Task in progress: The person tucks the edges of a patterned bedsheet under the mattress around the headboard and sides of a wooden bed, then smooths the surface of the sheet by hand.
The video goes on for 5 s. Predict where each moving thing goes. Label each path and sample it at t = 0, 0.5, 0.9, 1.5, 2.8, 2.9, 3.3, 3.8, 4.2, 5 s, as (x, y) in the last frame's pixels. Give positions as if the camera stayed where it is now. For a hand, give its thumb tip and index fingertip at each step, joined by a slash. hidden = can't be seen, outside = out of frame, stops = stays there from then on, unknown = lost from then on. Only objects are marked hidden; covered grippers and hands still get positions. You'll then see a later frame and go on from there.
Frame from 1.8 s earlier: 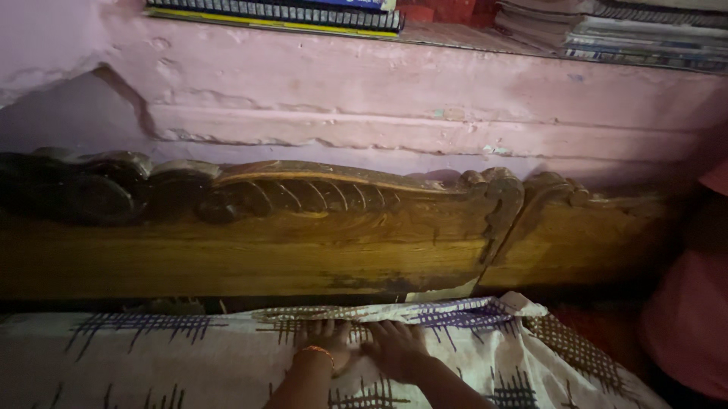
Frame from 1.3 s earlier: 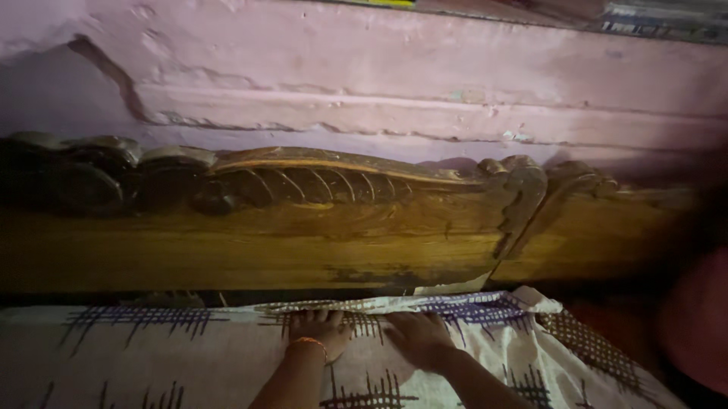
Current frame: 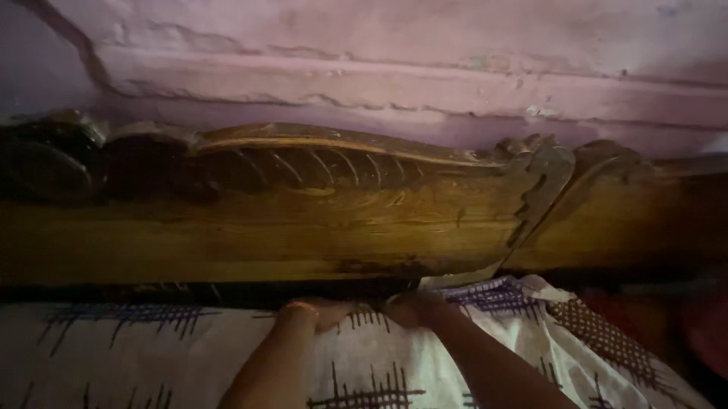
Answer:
white bedsheet with crosshatch pattern: (358, 358) (362, 358) (367, 358) (380, 363) (409, 350) (411, 347) (352, 359) (414, 356) (432, 347) (454, 348)
left hand: (351, 297)/(339, 294) (352, 299)/(340, 308) (354, 300)/(337, 312) (385, 350)/(370, 302) (399, 317)/(391, 315) (399, 315)/(386, 322) (442, 312)/(445, 296) (518, 317)/(516, 294) (530, 325)/(524, 281) (557, 353)/(519, 295)
right hand: (380, 304)/(389, 298) (402, 292)/(407, 293) (397, 304)/(402, 301) (400, 329)/(414, 297) (482, 328)/(463, 313) (521, 332)/(506, 314) (564, 311)/(563, 304) (579, 292)/(579, 276) (598, 273)/(601, 268) (623, 307)/(612, 262)

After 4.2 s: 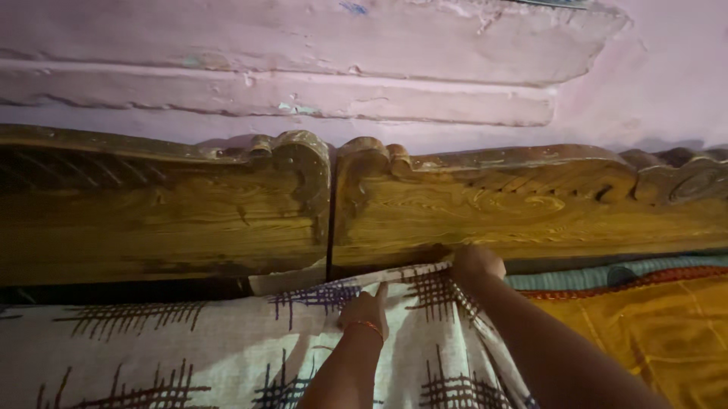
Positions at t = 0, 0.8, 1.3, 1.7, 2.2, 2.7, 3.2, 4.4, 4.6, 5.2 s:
white bedsheet with crosshatch pattern: (279, 347) (295, 347) (298, 359) (293, 359) (436, 352) (440, 355) (453, 349) (401, 343) (428, 339) (446, 341)
left hand: (376, 321)/(381, 278) (398, 348)/(376, 292) (377, 344)/(377, 303) (402, 329)/(395, 304) (436, 269)/(423, 283) (400, 286)/(409, 291) (402, 286)/(412, 290) (404, 304)/(398, 288) (404, 289)/(398, 277) (409, 257)/(403, 249)
right hand: (457, 268)/(464, 263) (472, 301)/(465, 257) (465, 293)/(455, 265) (491, 297)/(461, 269) (485, 324)/(465, 282) (517, 325)/(539, 313) (560, 291)/(567, 282) (499, 294)/(524, 267) (497, 282)/(518, 262) (472, 255)/(477, 250)

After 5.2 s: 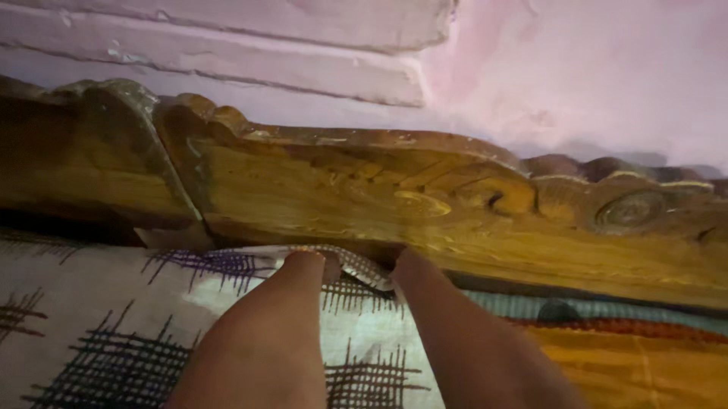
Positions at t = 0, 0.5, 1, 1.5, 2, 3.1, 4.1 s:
white bedsheet with crosshatch pattern: (347, 335) (331, 332) (331, 319) (322, 334) (167, 349) (303, 360) (283, 356)
left hand: (331, 242)/(334, 234) (321, 279)/(327, 269) (321, 287)/(327, 281) (340, 271)/(335, 270) (327, 288)/(329, 279) (320, 286)/(318, 278) (314, 283)/(304, 274)
right hand: (397, 253)/(411, 249) (365, 268)/(373, 266) (359, 278)/(377, 285) (373, 309)/(387, 286) (367, 311)/(383, 301) (384, 298)/(386, 291) (392, 310)/(399, 300)

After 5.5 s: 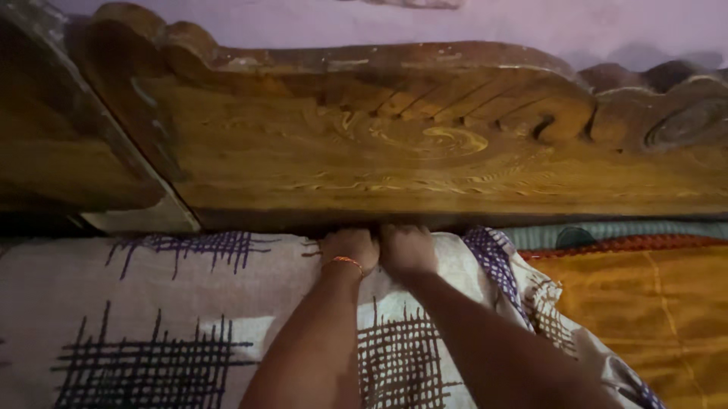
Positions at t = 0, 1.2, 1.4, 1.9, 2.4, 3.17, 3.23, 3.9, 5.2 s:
white bedsheet with crosshatch pattern: (256, 318) (390, 313) (395, 311) (436, 320) (355, 307) (328, 354) (335, 349) (335, 312) (427, 274)
left hand: (372, 238)/(362, 238) (378, 244)/(366, 238) (384, 244)/(373, 237) (445, 282)/(452, 245) (468, 261)/(465, 232) (476, 262)/(469, 244) (475, 263)/(468, 245) (481, 247)/(480, 232) (522, 242)/(512, 241)
right hand: (383, 244)/(384, 233) (534, 289)/(526, 229) (544, 272)/(525, 223) (533, 239)/(521, 214) (536, 262)/(505, 227) (479, 249)/(478, 240) (479, 247)/(477, 239) (484, 243)/(480, 234) (602, 275)/(618, 265)

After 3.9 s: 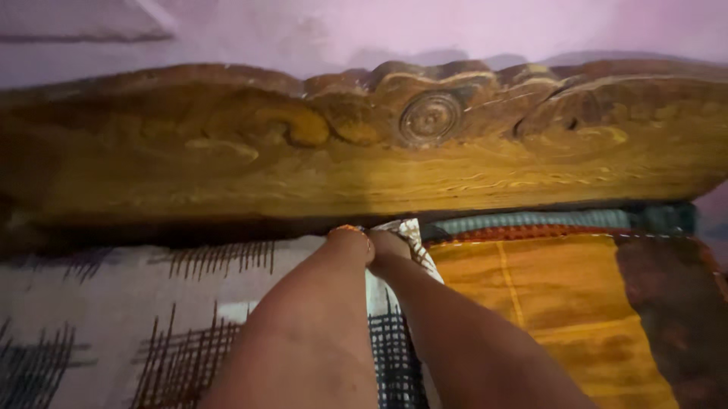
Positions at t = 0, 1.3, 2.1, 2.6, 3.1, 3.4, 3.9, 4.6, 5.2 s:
white bedsheet with crosshatch pattern: (199, 318) (303, 278) (319, 281) (307, 274) (291, 272) (290, 288) (265, 345) (264, 341) (407, 292)
left hand: (362, 248)/(368, 234) (402, 240)/(398, 241) (402, 244)/(394, 243) (415, 256)/(409, 238) (409, 248)/(410, 234) (420, 271)/(413, 246) (428, 260)/(401, 229) (424, 262)/(404, 240) (415, 251)/(407, 240)
right hand: (358, 244)/(362, 235) (459, 267)/(472, 256) (468, 236)/(463, 222) (443, 256)/(446, 211) (452, 259)/(451, 241) (442, 262)/(436, 241) (426, 244)/(421, 238) (426, 266)/(424, 240) (424, 245)/(427, 234)

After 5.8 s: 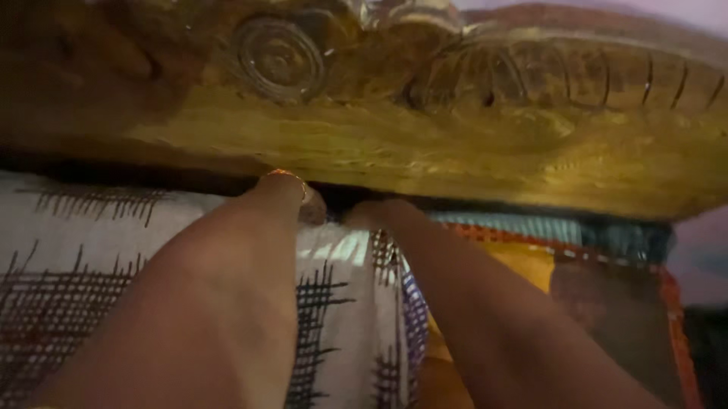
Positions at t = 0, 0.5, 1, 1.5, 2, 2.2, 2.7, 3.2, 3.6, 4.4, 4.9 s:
white bedsheet with crosshatch pattern: (125, 244) (180, 271) (234, 300) (237, 310) (228, 278) (235, 279) (248, 285) (284, 284) (306, 290) (305, 303) (314, 307)
left hand: (312, 214)/(307, 211) (326, 227)/(318, 230) (339, 229)/(335, 223) (370, 260)/(353, 245) (360, 230)/(344, 215) (357, 233)/(342, 220) (349, 233)/(335, 223) (366, 230)/(351, 219) (407, 225)/(385, 212) (479, 254)/(465, 250) (526, 272)/(498, 268)
right hand: (347, 219)/(352, 214) (346, 224)/(352, 223) (350, 222)/(351, 222) (363, 247)/(361, 235) (389, 258)/(414, 236) (369, 232)/(371, 227) (441, 269)/(430, 274) (488, 226)/(468, 200) (471, 230)/(473, 228) (499, 227)/(491, 224) (508, 234)/(493, 224)

